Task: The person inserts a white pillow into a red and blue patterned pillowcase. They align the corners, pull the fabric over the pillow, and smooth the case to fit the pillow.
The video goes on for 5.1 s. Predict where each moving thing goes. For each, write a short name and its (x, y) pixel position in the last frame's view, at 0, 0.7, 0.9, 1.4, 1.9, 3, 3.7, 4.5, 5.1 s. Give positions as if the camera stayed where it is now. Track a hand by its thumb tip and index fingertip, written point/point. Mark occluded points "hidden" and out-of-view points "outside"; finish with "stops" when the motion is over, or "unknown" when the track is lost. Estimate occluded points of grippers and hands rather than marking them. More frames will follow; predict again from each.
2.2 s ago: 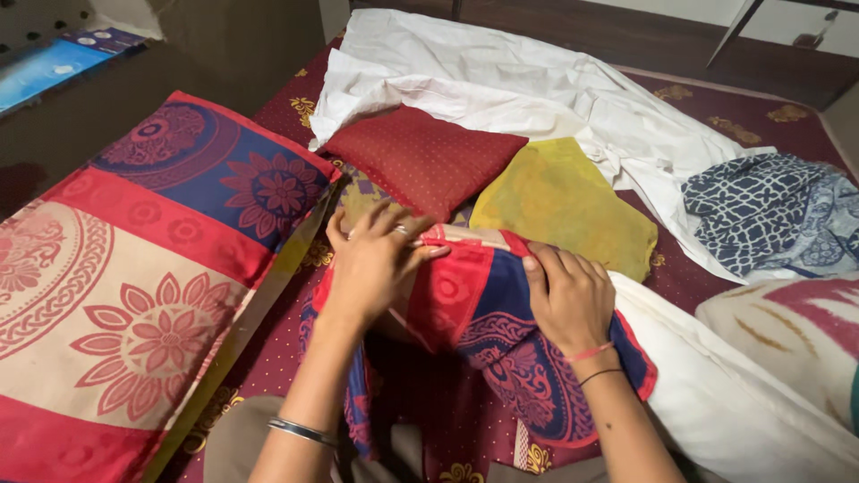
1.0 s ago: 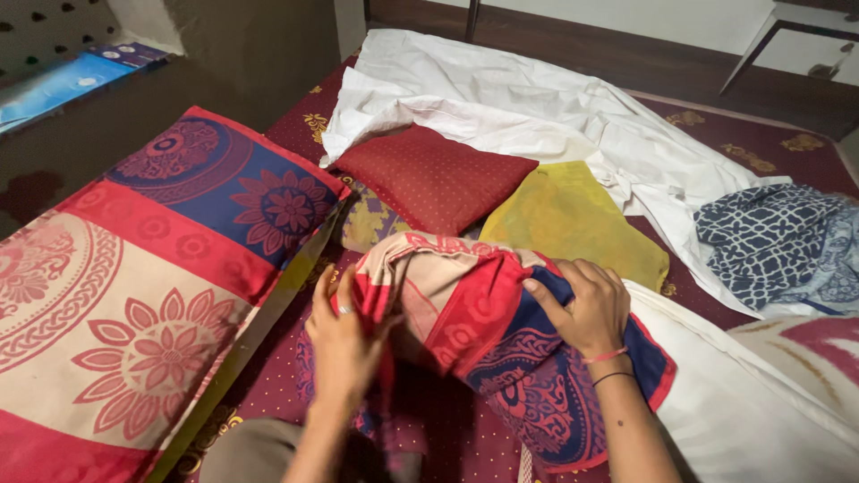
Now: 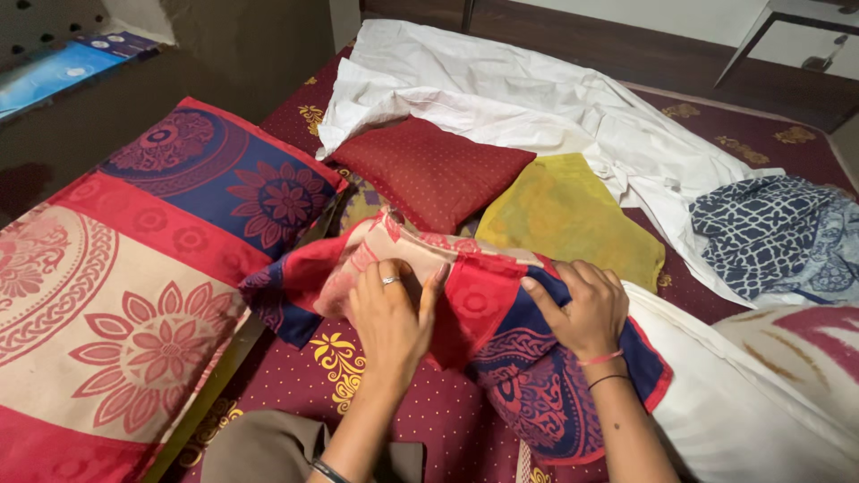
red and blue patterned pillowcase: (467, 309) (447, 306) (462, 310) (479, 324) (472, 339) (484, 310) (486, 316) (476, 321) (483, 307)
left hand: (435, 276)/(408, 269) (502, 317)/(503, 304) (498, 303)/(500, 284) (446, 254)/(425, 257) (529, 286)/(521, 283) (487, 321)/(483, 302) (454, 229)/(441, 232) (528, 270)/(512, 273) (492, 306)/(458, 294)
right hand: (526, 280)/(555, 270) (541, 266)/(550, 261) (540, 272)/(550, 270) (531, 287)/(547, 286) (541, 290)/(549, 281) (538, 265)/(544, 266) (540, 260)/(546, 264) (540, 263)/(547, 268) (543, 257)/(548, 261)

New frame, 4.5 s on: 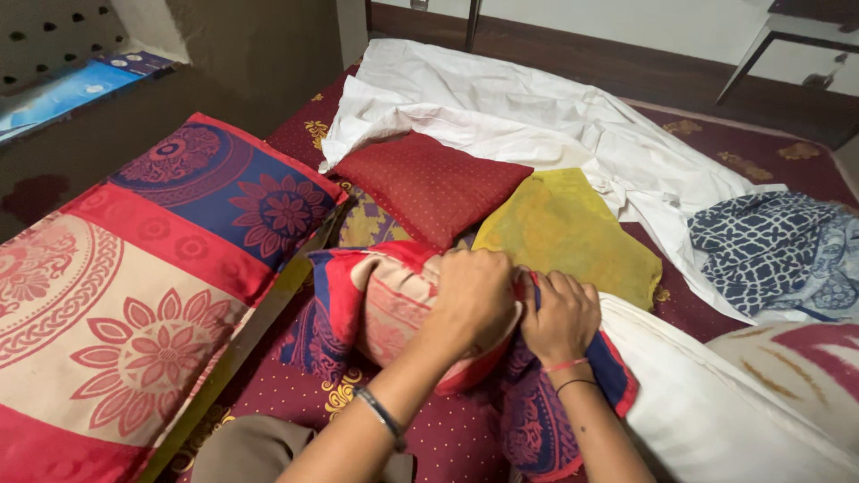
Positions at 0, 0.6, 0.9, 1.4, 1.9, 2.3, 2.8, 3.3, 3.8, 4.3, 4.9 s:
red and blue patterned pillowcase: (463, 335) (470, 321) (474, 311) (462, 307) (468, 324) (453, 326) (472, 333) (460, 327) (460, 329) (474, 330) (460, 332)
white pillow: (698, 400) (698, 403) (706, 398) (704, 395) (695, 392) (689, 387) (697, 392) (692, 414) (709, 426) (714, 424) (699, 423)
left hand: (513, 285)/(497, 288) (478, 321)/(444, 308) (471, 312)/(471, 305) (488, 329)/(493, 309) (459, 251)/(428, 242) (513, 275)/(494, 269) (475, 255)/(439, 274) (451, 234)/(425, 265) (447, 229)/(425, 258) (442, 223)/(422, 253) (448, 227)/(426, 257)
right hand: (526, 278)/(534, 283) (529, 272)/(535, 276) (530, 272)/(539, 275) (530, 265)/(540, 268) (527, 268)/(536, 274) (520, 274)/(530, 271) (519, 270)/(529, 275) (499, 315)/(513, 309) (516, 295)/(530, 305) (556, 301)/(571, 312) (491, 278)/(506, 275)

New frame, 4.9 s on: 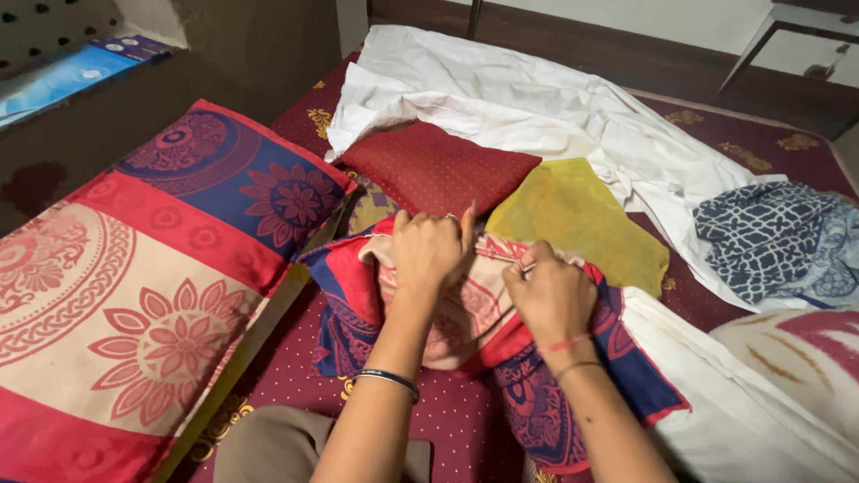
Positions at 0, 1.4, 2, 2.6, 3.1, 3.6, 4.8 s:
red and blue patterned pillowcase: (483, 315) (481, 296) (481, 299) (490, 313) (487, 318) stops
white pillow: (725, 402) (729, 372) (726, 374) (735, 374) (732, 378) (723, 371) (716, 362)
left hand: (472, 211)/(447, 241) (358, 254)/(325, 235) (407, 293)/(390, 287) (447, 351)/(445, 337) (463, 213)/(426, 220) (514, 247)/(488, 249) (535, 239)/(491, 277)
right hand: (514, 263)/(529, 259) (515, 269)/(538, 249) (518, 264)/(538, 250) (521, 265)/(538, 250) (519, 271)/(537, 257) (515, 282)/(528, 258) (527, 282)/(536, 261)

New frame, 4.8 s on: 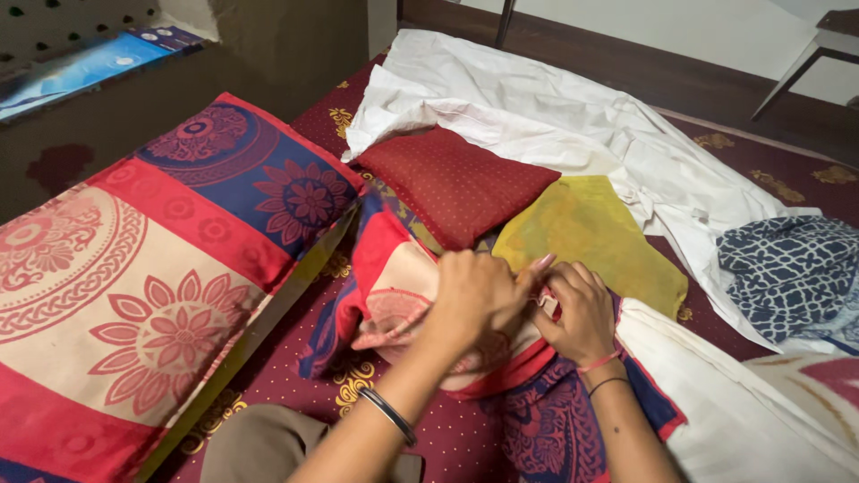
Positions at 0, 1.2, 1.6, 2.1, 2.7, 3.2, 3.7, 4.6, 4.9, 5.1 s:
white pillow: (727, 409) (727, 431) (734, 432) (726, 431) (729, 428) (728, 426) (731, 434) (716, 430) (725, 441) (727, 442)
left hand: (544, 262)/(495, 297) (452, 338)/(446, 311) (467, 327)/(460, 321) (468, 248)/(439, 265) (459, 298)/(436, 277) (460, 339)/(457, 322) (473, 228)/(451, 230) (469, 219)/(449, 236) stops
right hand: (532, 305)/(543, 284) (472, 278)/(484, 244) (468, 282)/(483, 259) (470, 295)/(489, 270) (472, 277)/(487, 257) (476, 274)/(488, 254) (477, 283)/(487, 258) (524, 297)/(531, 291) (471, 319)/(494, 312) (495, 326)/(507, 317)

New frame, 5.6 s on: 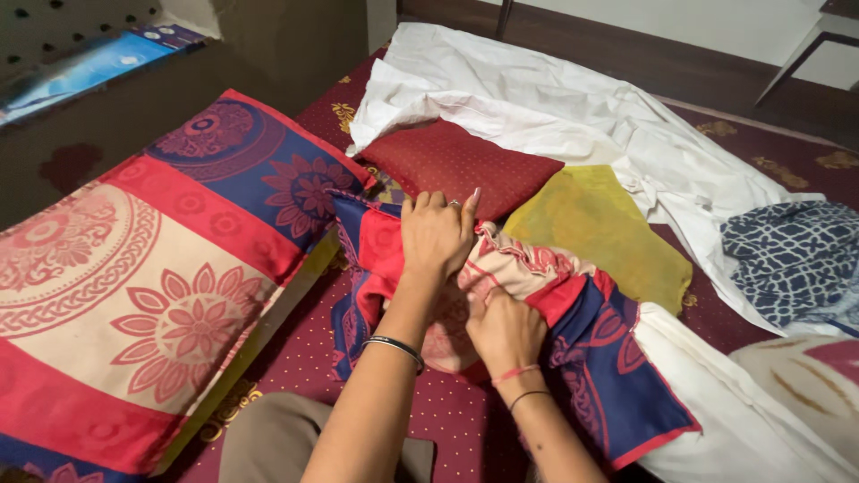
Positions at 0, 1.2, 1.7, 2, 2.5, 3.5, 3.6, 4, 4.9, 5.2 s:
red and blue patterned pillowcase: (497, 302) (498, 315) (504, 296) (506, 262) (507, 255) (527, 256) (530, 260) (533, 281) (508, 288) (513, 289)
white pillow: (727, 413) (711, 410) (744, 388) (760, 343) (701, 319) (722, 326) (729, 333) (784, 412) (723, 427) (730, 431)
left hand: (475, 198)/(453, 217) (473, 203)/(454, 226) (414, 290)/(415, 288) (416, 343)/(406, 346) (406, 309)/(407, 309) (444, 287)/(444, 309) (451, 277)/(452, 300) (458, 219)/(458, 242) (461, 227)/(443, 209) (480, 241)/(486, 227)
right hand: (476, 294)/(490, 309) (550, 256)/(563, 252) (514, 255)/(528, 221) (533, 240)/(545, 207) (461, 350)/(457, 313) (519, 320)/(518, 274) (535, 307)/(526, 263) (581, 268)/(549, 246) (552, 281)/(548, 250) (537, 278)/(550, 252)

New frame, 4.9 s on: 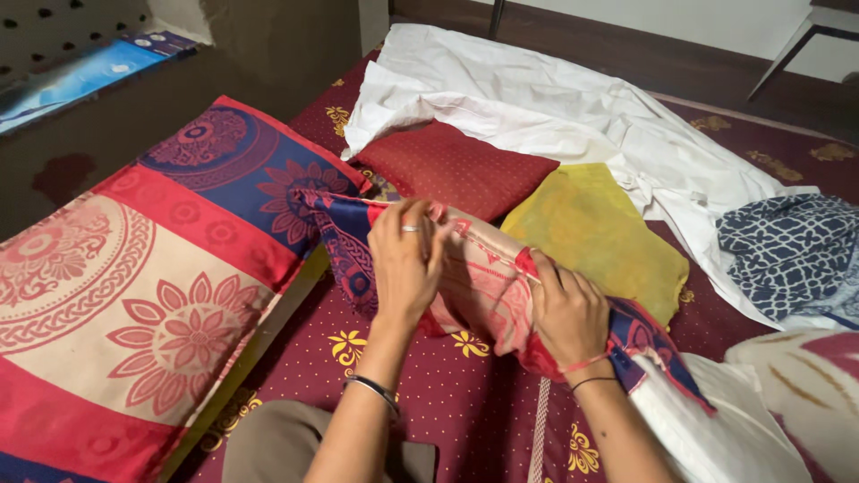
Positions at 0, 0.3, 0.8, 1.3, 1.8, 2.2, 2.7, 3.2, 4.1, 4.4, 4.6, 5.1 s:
white pillow: (711, 423) (718, 427) (719, 421) (714, 420) (711, 414) (711, 414) (711, 411) (707, 408) (708, 411) (707, 409) (705, 405) (750, 409)
left hand: (447, 228)/(430, 210) (467, 241)/(473, 227) (557, 288)/(548, 280) (460, 248)/(454, 218) (480, 242)/(476, 237) (482, 250)/(479, 238) (484, 254)/(467, 230) (523, 273)/(517, 265) (484, 290)/(469, 282) (525, 326)/(526, 319) (533, 312)/(524, 314) (529, 324)/(518, 323)
right hand: (540, 280)/(536, 249) (526, 278)/(538, 251) (536, 286)/(528, 256) (538, 284)/(532, 251) (536, 287)/(534, 253) (538, 290)/(531, 264) (534, 305)/(525, 272) (527, 308)/(534, 290) (523, 278)/(520, 245) (538, 276)/(521, 245) (541, 276)/(530, 242) (541, 279)/(540, 262)

